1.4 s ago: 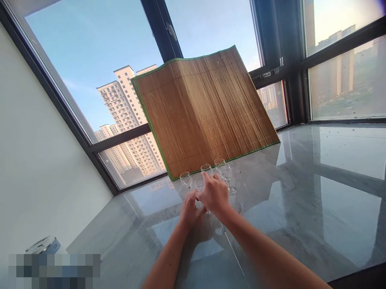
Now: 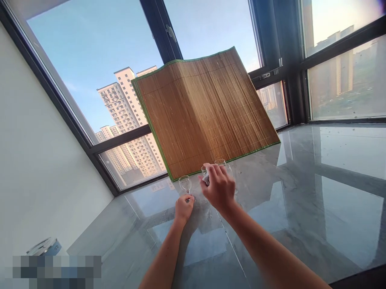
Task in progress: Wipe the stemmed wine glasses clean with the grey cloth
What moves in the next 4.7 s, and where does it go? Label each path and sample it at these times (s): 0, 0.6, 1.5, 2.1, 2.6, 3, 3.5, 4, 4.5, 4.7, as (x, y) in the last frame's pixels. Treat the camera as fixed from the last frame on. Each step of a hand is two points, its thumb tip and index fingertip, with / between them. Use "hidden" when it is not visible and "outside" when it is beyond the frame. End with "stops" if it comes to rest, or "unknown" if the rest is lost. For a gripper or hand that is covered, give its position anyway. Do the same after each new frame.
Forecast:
grey cloth: (206, 178) (192, 191) (202, 180) (191, 191) (194, 188) (195, 192) (189, 202) (187, 203) (187, 200) (191, 192)
stemmed wine glass: (186, 188) (177, 186) (189, 186) (179, 191) (181, 192) (182, 194) (179, 196) (179, 199) (177, 198) (170, 194)
left hand: (193, 197)/(196, 200) (182, 194)/(180, 190) (187, 194)/(189, 190) (176, 191)/(179, 189) (176, 194)/(179, 190) (177, 193)/(181, 190) (175, 193)/(180, 191) (178, 194)/(183, 194) (181, 195)/(183, 195) (175, 194)/(178, 195)
right hand: (203, 176)/(204, 167) (186, 193)/(187, 183) (201, 182)/(202, 171) (195, 202)/(184, 179) (196, 192)/(190, 176) (199, 193)/(190, 180) (192, 203)/(182, 185) (192, 216)/(182, 187) (188, 208)/(181, 185) (190, 197)/(188, 176)

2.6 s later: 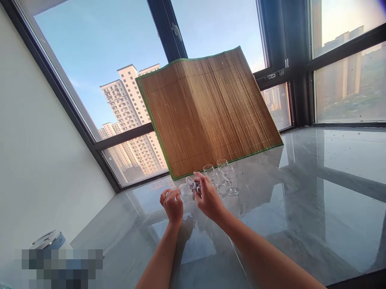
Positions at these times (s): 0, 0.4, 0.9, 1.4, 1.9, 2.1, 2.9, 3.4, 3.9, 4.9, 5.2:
grey cloth: (197, 187) (197, 191) (191, 200) (189, 201) (190, 198) (193, 191) (194, 197) (256, 161) (251, 168) (252, 171) (255, 171)
stemmed wine glass: (183, 190) (184, 192) (181, 194) (181, 197) (179, 196) (172, 192) (169, 190) (197, 194) (216, 196) (219, 196) (220, 197)
left hand: (178, 192)/(181, 189) (179, 191)/(183, 188) (177, 191)/(182, 189) (180, 192)/(185, 192) (183, 193)/(184, 194) (177, 193)/(179, 193) (183, 188)/(184, 184) (213, 199)/(215, 200) (228, 206)/(228, 206) (226, 210)/(228, 202) (223, 210)/(229, 203)
right hand: (198, 191)/(193, 175) (201, 192)/(192, 179) (194, 201)/(185, 184) (194, 214)/(184, 186) (191, 206)/(184, 183) (192, 196)/(191, 175) (193, 199)/(191, 180) (248, 162)/(262, 153) (248, 170)/(257, 163) (249, 172)/(256, 167) (250, 171)/(258, 167)

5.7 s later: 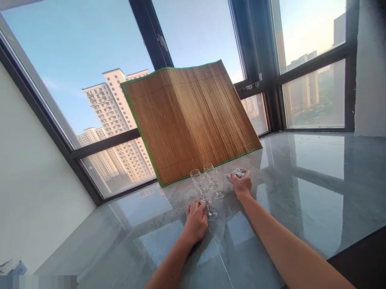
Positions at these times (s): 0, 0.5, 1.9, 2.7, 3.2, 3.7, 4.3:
stemmed wine glass: (200, 189) (200, 189) (188, 192) (169, 194) stops
stemmed wine glass: (207, 203) (207, 203) (207, 203) (207, 203) (204, 201) (186, 198) (169, 203)
left hand: (204, 215)/(213, 209) (214, 216)/(214, 207) (209, 209)/(200, 209) (183, 209)/(177, 202) (203, 227)/(211, 213) (200, 219)/(197, 206) (190, 216)/(177, 212)

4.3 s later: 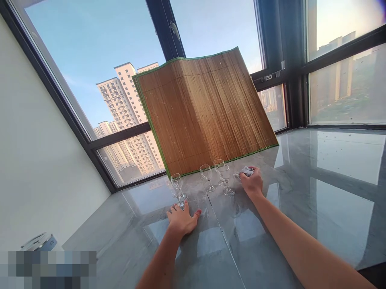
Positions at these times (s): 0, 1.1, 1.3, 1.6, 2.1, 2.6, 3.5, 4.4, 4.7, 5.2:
grey cloth: (247, 171) (246, 172) (245, 173) (245, 173) (244, 172) (243, 172) (243, 173) (240, 174) stops
stemmed wine glass: (207, 177) (199, 181) (193, 181) (189, 183) stops
stemmed wine glass: (220, 173) (220, 173) (220, 173) (220, 173) (220, 173) (219, 169) (187, 190) stops
stemmed wine glass: (226, 180) (226, 180) (226, 180) (226, 180) (226, 180) (224, 175) (193, 195) (194, 198) (195, 201) (206, 202)
left hand: (199, 209)/(185, 204) (213, 196)/(207, 189) (208, 197)/(200, 190) (205, 199)/(196, 191) (235, 195)/(226, 186) (232, 185)/(228, 179) (202, 211)/(200, 196) (201, 214)/(198, 195) (201, 217)/(200, 199) (208, 211)/(211, 209)
right hand: (243, 173)/(248, 169) (241, 174)/(246, 169) (241, 174)/(246, 169) (241, 174)/(246, 169) (241, 174)/(246, 168) (241, 173)/(245, 168) (240, 174)/(245, 169) (237, 174)/(241, 169) stops

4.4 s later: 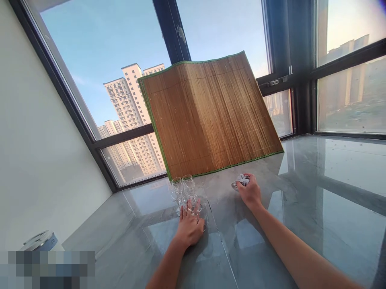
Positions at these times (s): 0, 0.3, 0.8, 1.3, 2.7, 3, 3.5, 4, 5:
grey cloth: (242, 181) (243, 181) (241, 180) (229, 184) (226, 200) (228, 198) (232, 184) (217, 199) (233, 185)
stemmed wine glass: (194, 203) (195, 207) (207, 209) (207, 190) (215, 202) (215, 200) (212, 188) (210, 190) (229, 181)
left hand: (200, 220)/(198, 200) (201, 224)/(200, 205) (208, 219)/(211, 217) (213, 197)/(212, 192) (203, 202)/(207, 206) (205, 203)/(210, 206) (213, 197)/(214, 205) (219, 201)/(211, 192) unknown
right hand: (239, 181)/(244, 176) (240, 181)/(244, 175) (238, 181)/(242, 175) (226, 179)/(228, 177) (219, 186)/(218, 191) (222, 185)/(218, 184) (229, 175)/(231, 174) (214, 191)/(213, 182) (231, 187)/(235, 180)

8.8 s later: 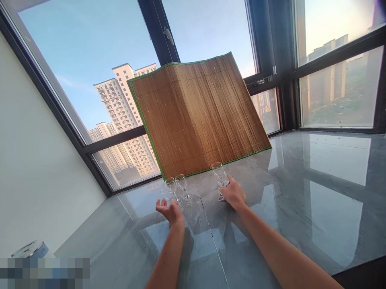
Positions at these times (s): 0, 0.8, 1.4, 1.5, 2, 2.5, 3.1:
grey cloth: (224, 188) (248, 172) (200, 192) (199, 193) (206, 198) (205, 197) (206, 188)
stemmed wine glass: (169, 200) (173, 198) (192, 196) (192, 196) (196, 197) (196, 197) (193, 196)
left hand: (175, 202)/(161, 200) (179, 200)/(171, 194) (196, 199)/(192, 190) (195, 199)/(192, 190) (197, 200)/(197, 190) (197, 201)/(197, 191) (192, 204)/(191, 190)
right hand: (224, 188)/(228, 176) (242, 175)/(253, 165) (200, 200)/(196, 182) (202, 201)/(197, 183) (206, 197)/(200, 184) (205, 195)/(198, 186) (203, 189)/(204, 175)

